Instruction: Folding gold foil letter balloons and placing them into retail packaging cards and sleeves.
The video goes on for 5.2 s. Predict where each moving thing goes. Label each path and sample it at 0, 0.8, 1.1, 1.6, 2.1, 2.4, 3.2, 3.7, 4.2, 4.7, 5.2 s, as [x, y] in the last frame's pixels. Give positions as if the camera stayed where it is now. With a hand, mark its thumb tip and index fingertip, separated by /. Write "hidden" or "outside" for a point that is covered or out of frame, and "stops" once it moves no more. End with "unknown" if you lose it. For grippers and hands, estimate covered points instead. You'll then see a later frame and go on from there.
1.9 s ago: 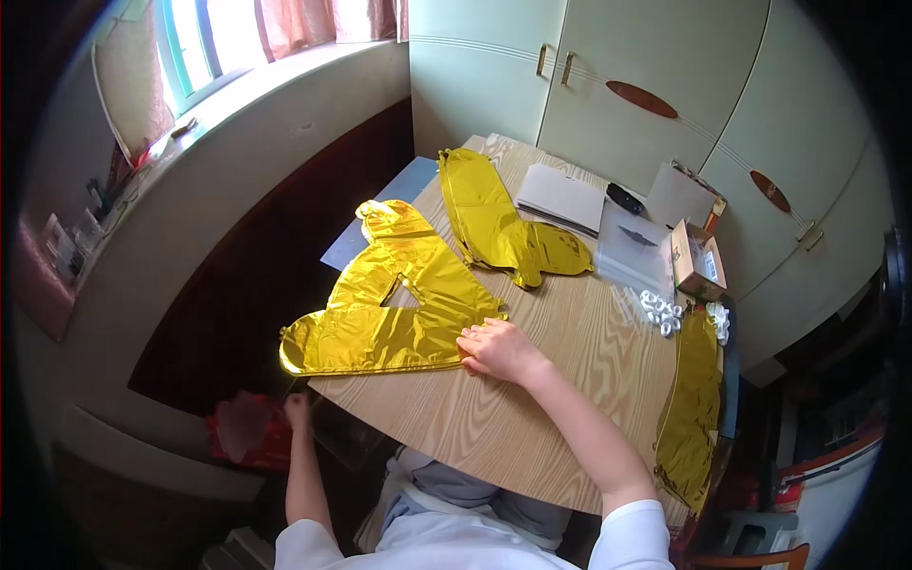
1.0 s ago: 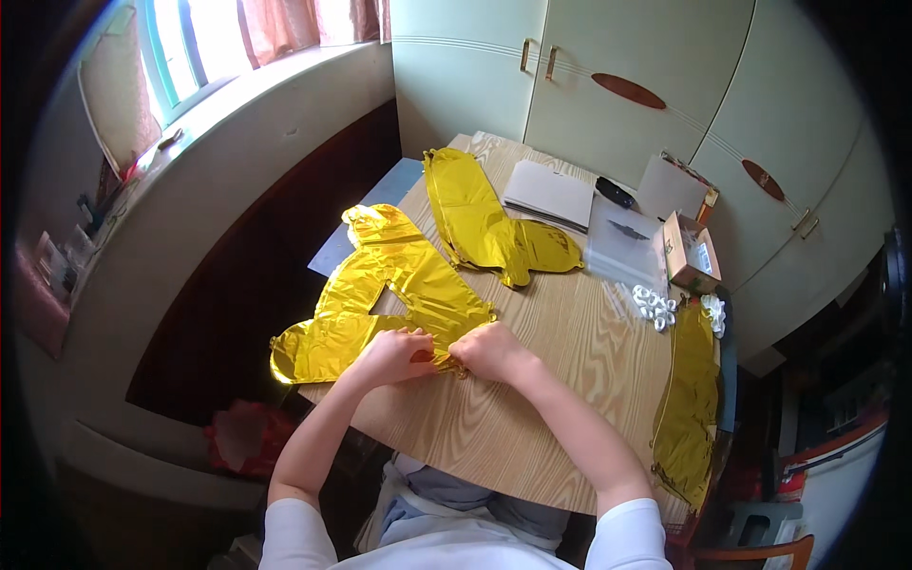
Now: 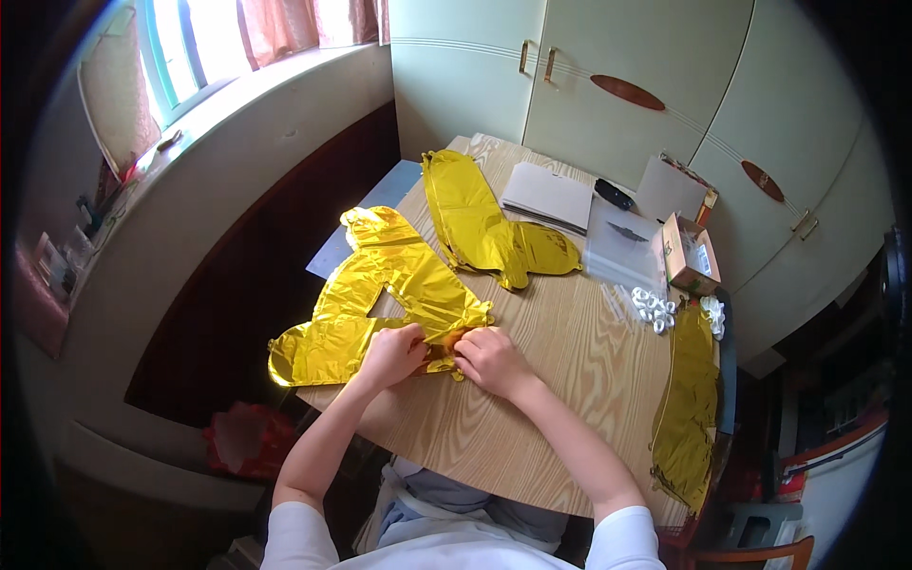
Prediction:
gold foil letter A balloon: [388, 309] [365, 293] [338, 281] [283, 255] [244, 196] [223, 167] [386, 363] [510, 401] [547, 389] [551, 399] [554, 396]
left hand: [425, 343]/[419, 341] [358, 288]/[351, 294] [301, 262]/[297, 267] [220, 201]/[216, 208] [180, 150]/[173, 153] [154, 126]/[148, 136] [482, 400]/[489, 338] [476, 394]/[496, 352] [475, 429]/[495, 383] [464, 424]/[486, 379] [485, 279]/[489, 252]
right hand: [458, 362]/[460, 351] [445, 368]/[448, 321] [444, 369]/[445, 322] unknown

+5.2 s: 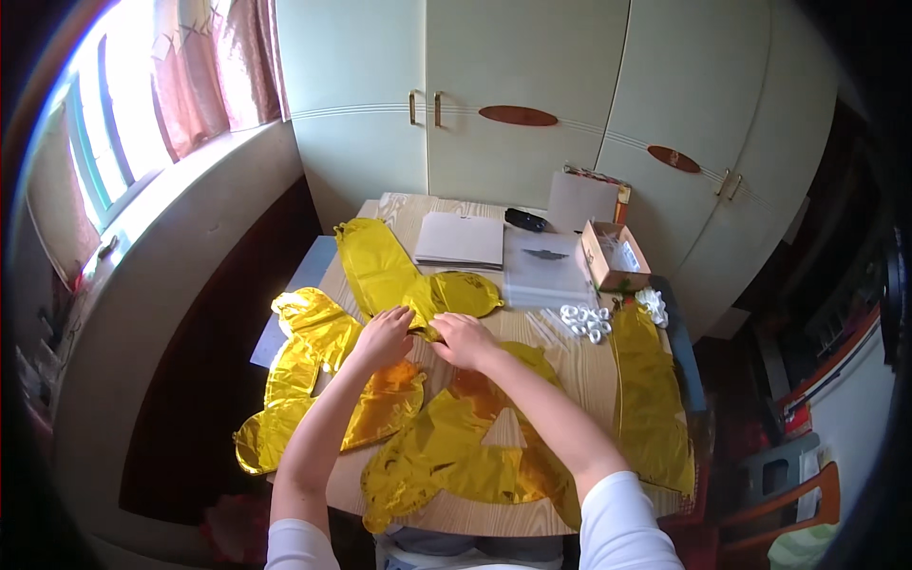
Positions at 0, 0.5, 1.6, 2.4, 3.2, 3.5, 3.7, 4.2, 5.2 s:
gold foil letter balloon with red valve: [650, 396] [650, 396] [650, 395] [650, 390] [702, 355] [754, 318] [746, 328] [736, 379] [553, 457]
left hand: [412, 338]/[411, 311] [483, 408]/[499, 378] [591, 464]/[612, 440] [615, 462]/[621, 445] [638, 415]/[642, 373] [639, 415]/[643, 373] [642, 400]/[640, 362] [637, 389]/[634, 347] [535, 433]/[534, 393]
right hand: [432, 345]/[432, 321] [622, 411]/[632, 380] [633, 458]/[633, 454] [658, 440]/[659, 440] [756, 328]/[757, 327] [799, 284]/[798, 283] [778, 299]/[780, 298] [785, 357]/[788, 356] [508, 549]/[496, 543]

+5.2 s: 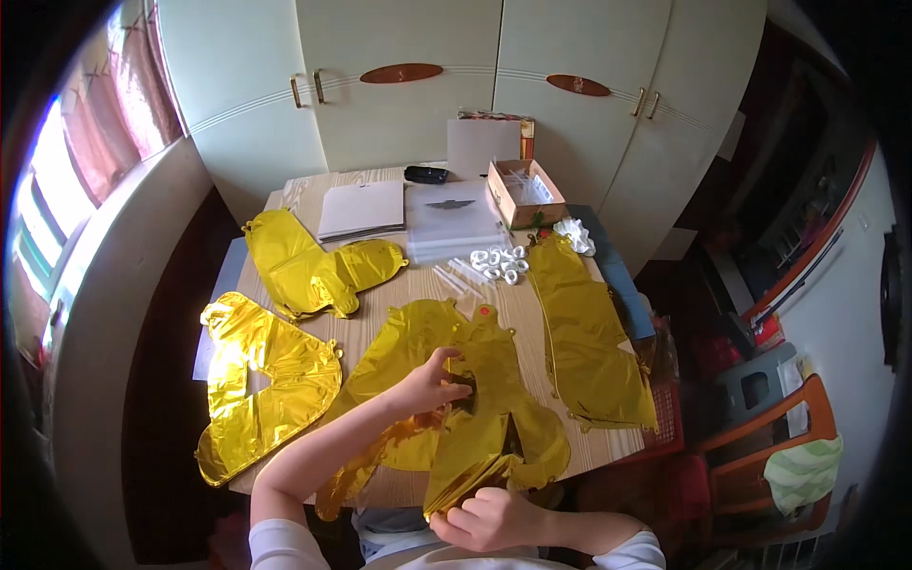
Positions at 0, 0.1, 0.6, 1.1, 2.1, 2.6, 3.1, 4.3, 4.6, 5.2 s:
gold foil letter balloon with red valve: [484, 413] [478, 408] [440, 418] [447, 414] [452, 395] [445, 388] [445, 388] [458, 394] [457, 389] [449, 389]
left hand: [464, 390]/[456, 348] [470, 393]/[474, 355] [408, 376]/[413, 355] [414, 372]/[406, 345] [418, 351]/[407, 323] [414, 341]/[395, 309] [415, 340]/[393, 310] unknown
right hand: [452, 519]/[436, 515] [445, 525]/[427, 520] [442, 416]/[441, 400] [460, 319]/[463, 304] [467, 275]/[467, 272] [458, 326]/[455, 305] [461, 339]/[459, 313] [519, 446]/[513, 410] [480, 417]/[475, 377] [392, 353]/[388, 322]

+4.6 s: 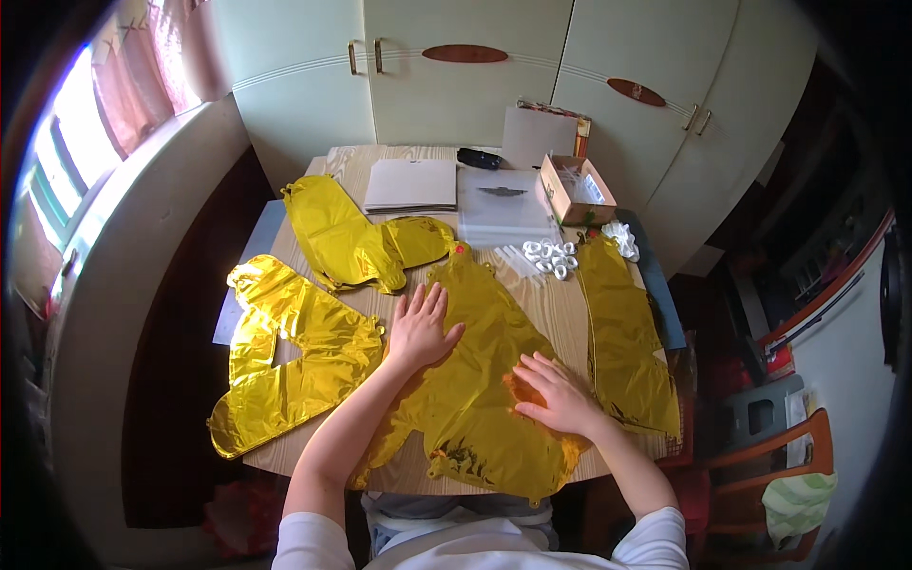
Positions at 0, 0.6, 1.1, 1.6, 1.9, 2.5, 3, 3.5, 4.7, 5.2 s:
gold foil letter L balloon: [353, 244] [353, 244] [347, 239] [345, 237] [343, 234] [346, 235] [346, 234] [344, 232] [344, 233] [342, 160]
left hand: [461, 327]/[440, 288] [397, 294]/[393, 263] [334, 290]/[329, 284] [324, 286]/[322, 284] [323, 283]/[322, 283] [325, 284]/[328, 278] [326, 286]/[327, 277] [333, 280]/[333, 273] [355, 275]/[348, 264] [372, 276]/[353, 246]
right hand: [517, 409]/[516, 368] [437, 336]/[434, 303] [365, 280]/[364, 272] [354, 274]/[356, 274] [351, 268]/[354, 266] [354, 280]/[356, 274] [356, 271]/[359, 274] [350, 266]/[357, 263] [362, 265]/[361, 236] [404, 159]/[404, 141]

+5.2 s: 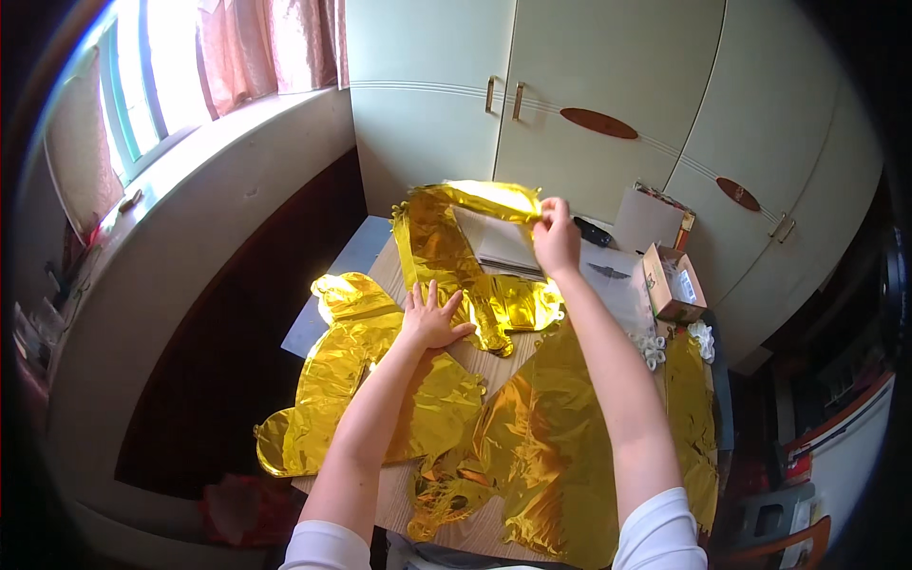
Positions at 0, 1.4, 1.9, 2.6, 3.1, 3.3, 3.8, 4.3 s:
gold foil letter L balloon: [477, 204] [522, 421] [582, 456] [565, 461] [564, 461] [569, 463] stops
left hand: [475, 328]/[458, 290] [469, 365]/[472, 355] [539, 385]/[543, 363] [546, 410]/[551, 391] [533, 430]/[527, 377] [540, 445]/[534, 410] [573, 484]/[597, 442] [561, 483]/[584, 441]
right hand: [540, 221]/[544, 203] [555, 478]/[537, 465] [575, 541]/[572, 531] [601, 461]/[603, 442] stops

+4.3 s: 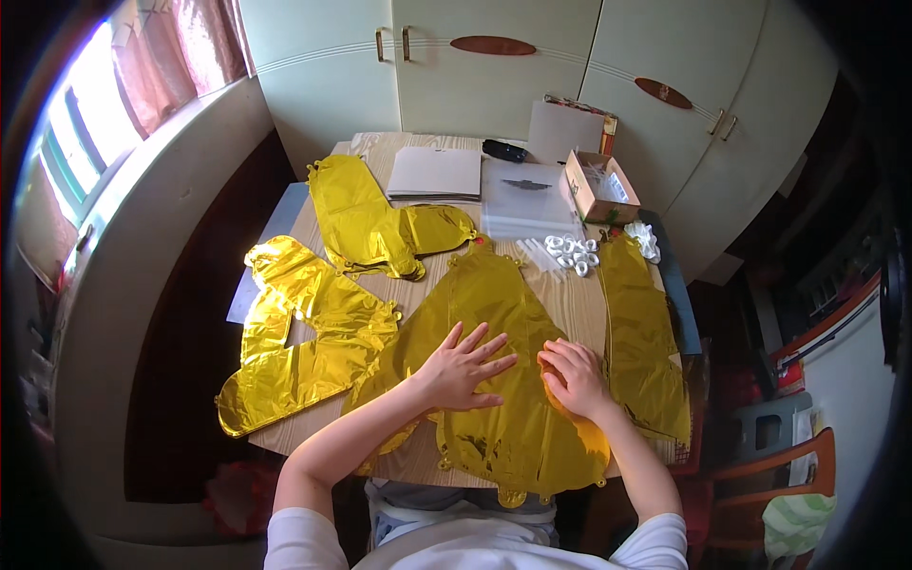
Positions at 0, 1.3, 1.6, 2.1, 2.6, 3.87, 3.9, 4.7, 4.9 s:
left hand: [500, 402]/[516, 355] [499, 408]/[514, 353] [498, 407]/[512, 349] [497, 407]/[489, 355] [498, 408]/[490, 353] [514, 420]/[532, 362] [514, 420]/[532, 362] stops
right hand: [548, 376]/[545, 354] [539, 348]/[546, 338] [546, 382]/[539, 351] [527, 365]/[519, 354] [516, 371]/[517, 332] [518, 395]/[520, 320] [519, 397]/[522, 322] [560, 496]/[560, 492] [555, 479]/[562, 473]

